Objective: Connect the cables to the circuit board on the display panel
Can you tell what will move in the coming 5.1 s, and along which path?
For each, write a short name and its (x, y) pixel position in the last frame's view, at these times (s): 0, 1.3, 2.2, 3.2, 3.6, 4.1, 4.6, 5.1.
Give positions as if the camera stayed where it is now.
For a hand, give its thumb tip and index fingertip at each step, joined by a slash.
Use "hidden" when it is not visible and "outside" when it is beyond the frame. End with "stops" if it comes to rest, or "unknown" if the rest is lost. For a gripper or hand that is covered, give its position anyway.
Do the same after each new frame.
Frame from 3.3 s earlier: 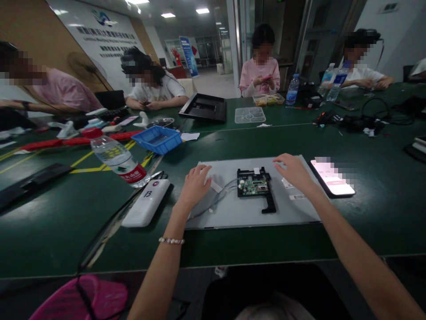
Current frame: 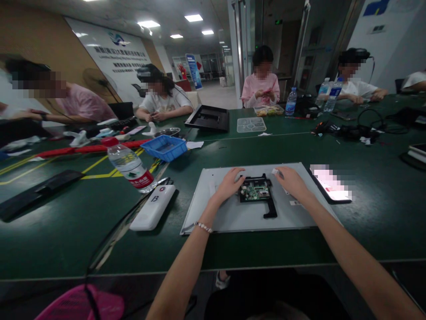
small white tape square: (275, 172) hidden hidden hidden (258, 175) stops
short white tape piece: hidden hidden hidden hidden hidden (286, 186) (274, 190) (273, 191)
left hand: (245, 178)/(246, 171) (246, 202)/(246, 174) (246, 203)/(246, 174) (246, 202)/(246, 174) (246, 202)/(246, 174) (247, 203)/(247, 170) (263, 198)/(271, 186) (268, 200)/(273, 194)
right hand: (277, 174)/(274, 170) (260, 179)/(257, 181) (262, 182)/(256, 178) (263, 180)/(255, 175) (287, 182)/(284, 178) (291, 188)/(287, 187) (278, 190)/(274, 190) (273, 192)/(267, 182)

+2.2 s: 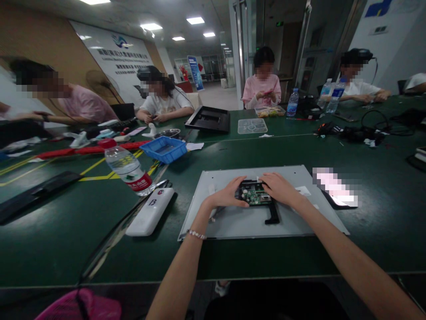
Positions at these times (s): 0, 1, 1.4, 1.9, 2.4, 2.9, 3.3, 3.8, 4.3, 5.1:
long white tape strip: (212, 189) (212, 189) (212, 189) (212, 189) (212, 189) (212, 189) (212, 189) (215, 196) (220, 192) (228, 204)
short white tape piece: hidden hidden hidden (290, 190) (277, 194) stops
left hand: (247, 207)/(248, 177) (247, 207)/(248, 177) (247, 207)/(248, 177) (248, 207)/(249, 173) (266, 202)/(274, 190) (271, 204)/(276, 199) (271, 205)/(276, 197) (217, 178)/(215, 176) (215, 183)/(215, 186) (224, 194)/(223, 194)
right hand: (264, 185)/(258, 181) (265, 183)/(257, 178) (291, 186)/(287, 181) (294, 192)/(291, 190) (281, 194)/(277, 193) (276, 196)/(269, 185) (277, 197)/(274, 194) (276, 190)/(274, 192) (276, 184)/(273, 187) (242, 218)/(234, 203)

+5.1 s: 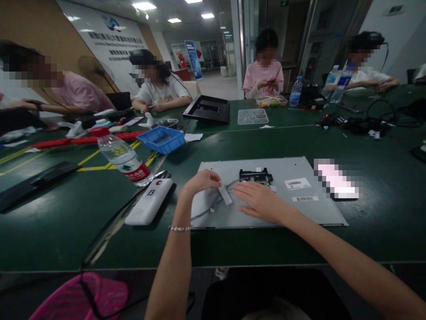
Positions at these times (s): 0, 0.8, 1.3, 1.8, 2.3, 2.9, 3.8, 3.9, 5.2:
long white tape strip: (225, 195) (226, 195) (226, 195) (227, 196) (224, 191) (214, 183) hidden hidden hidden
left hand: (221, 185)/(220, 185) (227, 196)/(226, 186) (222, 190)/(221, 187) (222, 187)/(221, 183) (221, 187)/(223, 183) (211, 175)/(217, 174) (223, 173)/(226, 170) (223, 173)/(226, 170) (227, 181)/(229, 180)
right hand: (239, 209)/(232, 194) (229, 235)/(226, 213) (231, 232)/(227, 216) (234, 228)/(230, 217) (273, 181)/(270, 179) (280, 185)/(276, 181) (260, 169)/(258, 170) (262, 166)/(259, 166) (280, 172)/(272, 171)

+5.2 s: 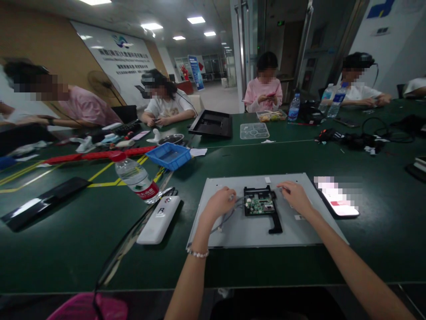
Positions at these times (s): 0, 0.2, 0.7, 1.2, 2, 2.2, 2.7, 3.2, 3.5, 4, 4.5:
left hand: (235, 198)/(237, 196) (237, 207)/(238, 201) (233, 208)/(238, 197) (243, 209)/(246, 196) (254, 193)/(254, 181) (257, 205)/(253, 183) unknown
right hand: (285, 189)/(277, 187) (285, 189)/(277, 188) (298, 207)/(287, 202) (341, 292)/(327, 281) (273, 186)/(264, 181) (271, 185)/(266, 182) (271, 182)/(265, 179) (271, 182)/(268, 181) (272, 181)/(268, 180) (307, 183)/(309, 167) (323, 192)/(337, 176)

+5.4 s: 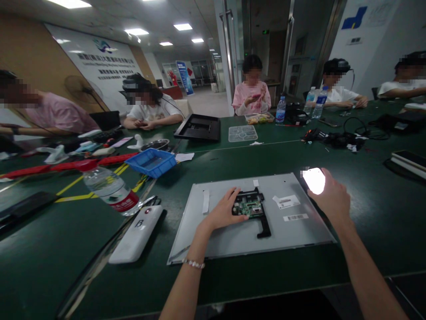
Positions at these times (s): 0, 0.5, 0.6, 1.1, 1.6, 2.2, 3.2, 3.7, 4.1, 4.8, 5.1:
smartphone with lit screen: (319, 188) (319, 194) (319, 194) (321, 199) stops
right hand: (312, 189)/(325, 170) (311, 194)/(324, 178) (310, 193)/(324, 178) (311, 188)/(310, 179) (320, 186)/(320, 175) (322, 187)/(321, 176) (266, 191)/(259, 186) (256, 188)/(253, 188) (255, 194)/(251, 196) (253, 195)/(249, 195) (258, 191)/(253, 190)

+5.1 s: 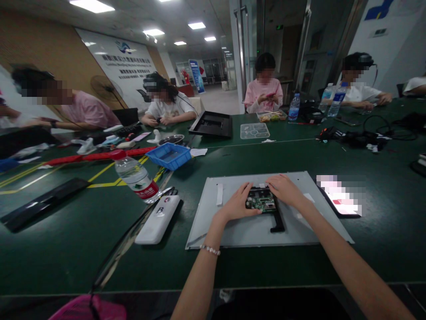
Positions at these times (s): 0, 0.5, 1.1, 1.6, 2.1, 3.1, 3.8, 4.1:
short white tape piece: hidden (289, 195) (291, 195) (291, 193) (279, 204) stops
right hand: (271, 185)/(265, 184) (290, 198)/(288, 191) (293, 197)/(294, 190) (294, 195)/(289, 189) (282, 204)/(278, 202) (280, 203)/(279, 201) (280, 203)/(278, 203) (280, 194)/(277, 194)

